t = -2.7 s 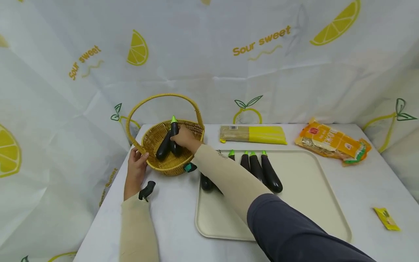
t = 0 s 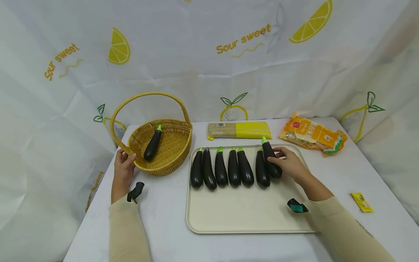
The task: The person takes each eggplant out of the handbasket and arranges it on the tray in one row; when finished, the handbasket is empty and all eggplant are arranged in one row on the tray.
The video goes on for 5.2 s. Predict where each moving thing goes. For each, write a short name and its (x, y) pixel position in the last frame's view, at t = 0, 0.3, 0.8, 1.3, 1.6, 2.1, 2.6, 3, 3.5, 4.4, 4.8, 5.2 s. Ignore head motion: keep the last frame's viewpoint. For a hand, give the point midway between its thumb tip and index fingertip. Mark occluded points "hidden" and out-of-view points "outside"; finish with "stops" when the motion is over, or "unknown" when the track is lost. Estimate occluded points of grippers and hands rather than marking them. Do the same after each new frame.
dark purple eggplant with green stem: (153, 144) (153, 144) (153, 144) (153, 144) (153, 144) (153, 144) (153, 144) (153, 145) (151, 146) (156, 137) (171, 136) (191, 140)
right hand: (276, 154) (280, 159) (273, 159) (275, 158) (273, 149) (209, 136) (165, 137) (161, 138) (158, 140) (159, 133) (174, 131) (196, 135)

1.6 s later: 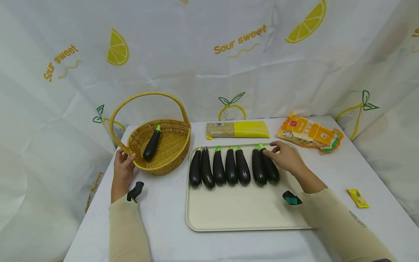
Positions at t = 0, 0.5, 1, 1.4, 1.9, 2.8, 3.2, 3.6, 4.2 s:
dark purple eggplant with green stem: (152, 144) (152, 144) (152, 144) (152, 145) (150, 146) (155, 137) (169, 136) (190, 139) (250, 145)
right hand: (271, 147) (208, 135) (164, 137) (160, 138) (157, 140) (158, 133) (172, 130) (195, 134) (252, 139)

